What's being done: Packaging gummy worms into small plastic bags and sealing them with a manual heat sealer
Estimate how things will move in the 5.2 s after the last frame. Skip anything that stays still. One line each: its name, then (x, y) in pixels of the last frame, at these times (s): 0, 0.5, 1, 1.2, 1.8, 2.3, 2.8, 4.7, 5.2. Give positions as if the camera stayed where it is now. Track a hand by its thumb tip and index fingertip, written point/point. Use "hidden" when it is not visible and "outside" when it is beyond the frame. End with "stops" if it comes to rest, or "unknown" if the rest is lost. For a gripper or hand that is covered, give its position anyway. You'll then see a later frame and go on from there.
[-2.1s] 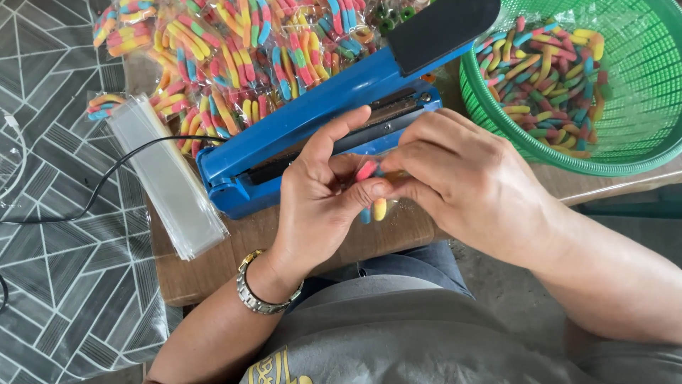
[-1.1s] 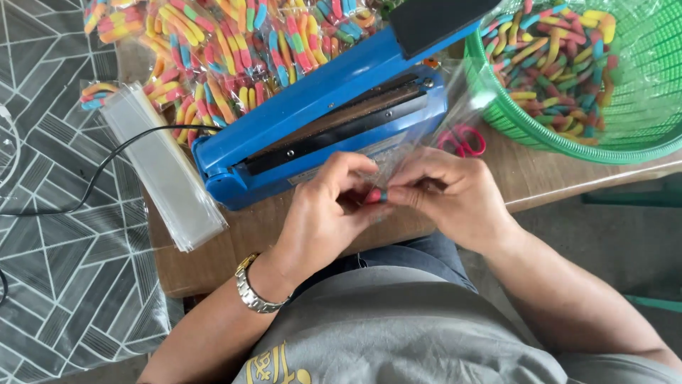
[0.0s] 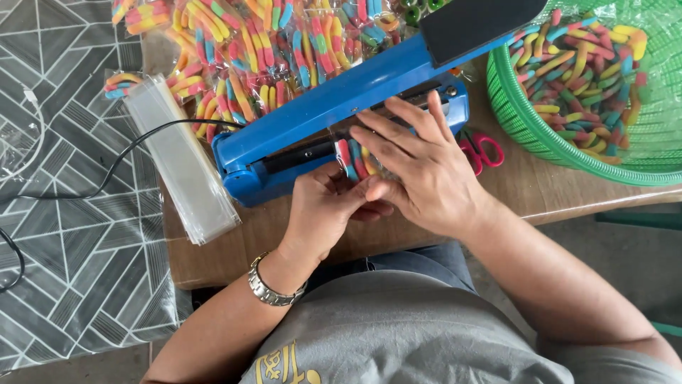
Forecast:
clear plastic bag with gummy worms: (357, 155) (351, 150) (352, 152) (351, 154) (350, 155) (349, 154) (350, 156) (317, 163) (319, 168)
blue heat sealer with black-handled lever: (357, 99) (357, 99) (352, 117) (351, 121) (350, 123) (349, 124) (349, 125) hidden (347, 126)
left hand: (379, 182)/(375, 179) (365, 177)/(370, 187) (367, 180)/(376, 188) (365, 180)/(375, 189) (373, 191)/(382, 198) (368, 185)/(377, 189) (370, 187)/(379, 189) (326, 182)/(346, 188) (342, 203)/(354, 206)
right hand: (368, 187)/(365, 132) (362, 156)/(374, 118) unknown

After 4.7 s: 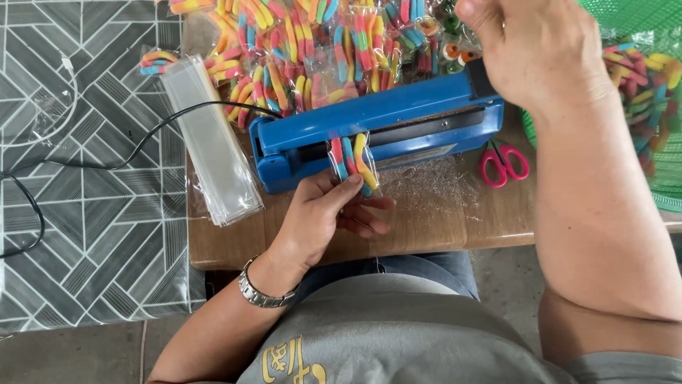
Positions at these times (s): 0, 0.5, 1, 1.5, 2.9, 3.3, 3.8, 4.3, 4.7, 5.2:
blue heat sealer with black-handled lever: hidden (377, 125) (376, 124) (376, 123) (390, 101) stops
left hand: (358, 176)/(375, 184) (372, 198)/(381, 203) (373, 199)/(381, 198) (370, 197)/(380, 201) (358, 181)/(371, 194) (356, 177)/(375, 199) (362, 178)/(377, 199) (359, 178)/(378, 194) stops

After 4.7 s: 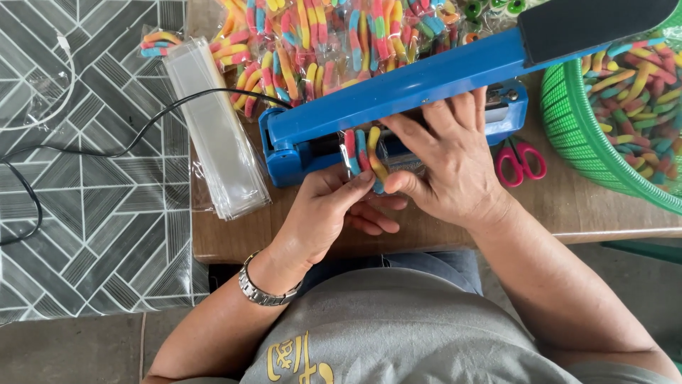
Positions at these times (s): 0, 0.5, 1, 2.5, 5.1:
clear plastic bag with gummy worms: (363, 151) (364, 151) (365, 153) (395, 163) (372, 168)
left hand: (371, 173)/(393, 185) (372, 172)/(392, 186) (372, 173)/(383, 187) (390, 185)/(392, 180) (370, 185)/(374, 175)
right hand: (386, 189)/(376, 111) (384, 188)/(369, 117) (391, 130)/(400, 117) (410, 180)/(403, 161) unknown

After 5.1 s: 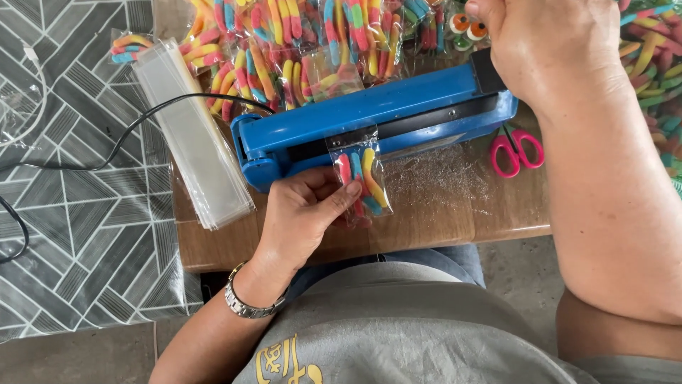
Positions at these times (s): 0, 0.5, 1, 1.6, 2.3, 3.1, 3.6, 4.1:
clear plastic bag with gummy worms: (357, 171) (358, 171) (358, 173) (364, 176) (381, 179) (382, 182) (383, 195) (387, 196)
left hand: (355, 189)/(360, 177) (353, 189)/(359, 173) (368, 188)/(364, 190) (371, 197)/(369, 192) (375, 190)/(375, 182) (378, 184)/(379, 177) (394, 192)/(392, 190) (394, 191)/(375, 207)

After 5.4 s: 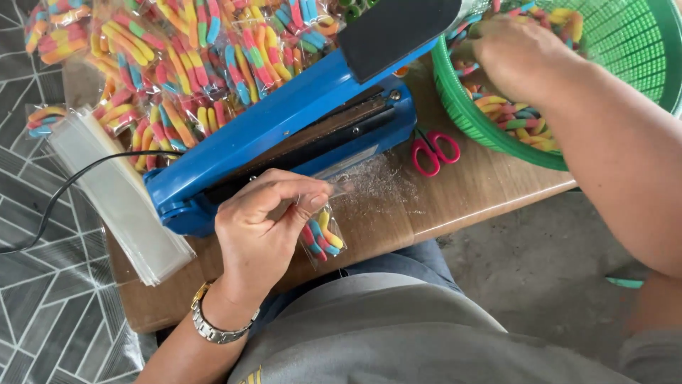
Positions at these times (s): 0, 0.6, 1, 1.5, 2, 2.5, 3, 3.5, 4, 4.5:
clear plastic bag with gummy worms: (322, 222) (331, 223) (330, 225) (317, 225) (318, 232) (323, 225) (322, 222) (323, 212) (321, 208) (323, 224)
small bunch of colorful gummy worms: hidden hidden hidden hidden (434, 149) (378, 178) (353, 171) (331, 165) (331, 176) (333, 198)
left hand: (326, 194)/(325, 192) (333, 196)/(331, 193) (331, 198)/(328, 197) (329, 195)/(324, 191) (344, 206)/(338, 199) (344, 204)/(344, 196) (345, 208)/(345, 200) (335, 198)/(330, 166) (335, 198)/(309, 155) (339, 208)/(306, 161)
right hand: (488, 76)/(466, 50) (506, 75)/(504, 72) (522, 68)/(511, 73) (519, 104)/(507, 96) (423, 157)/(425, 125) (379, 144)/(365, 169) (352, 163)/(345, 176) (337, 137)/(317, 139) (346, 157)/(308, 127) (322, 200)/(334, 182)

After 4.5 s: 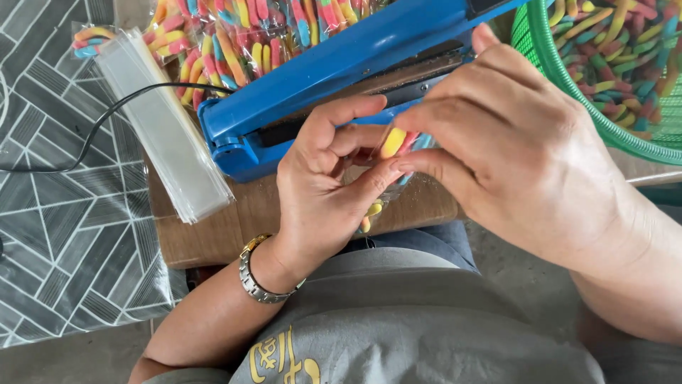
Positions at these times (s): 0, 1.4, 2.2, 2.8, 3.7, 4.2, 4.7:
clear plastic bag with gummy worms: (387, 177) (403, 175) (370, 182) (357, 171) (356, 166) stops
small bunch of colorful gummy worms: (403, 149) (406, 166) (373, 179) (346, 156) (351, 138) (348, 134) (350, 141)
left hand: (404, 163)/(376, 107) (406, 199)/(401, 188) (345, 157)/(351, 163) (367, 161)/(366, 179) (366, 158)/(380, 159) (372, 153)/(377, 169) (372, 179)/(382, 178)
right hand: (394, 149)/(410, 131) (434, 143)/(484, 68) (389, 140)/(409, 129) (354, 209)/(327, 122) (430, 247)/(411, 154) unknown

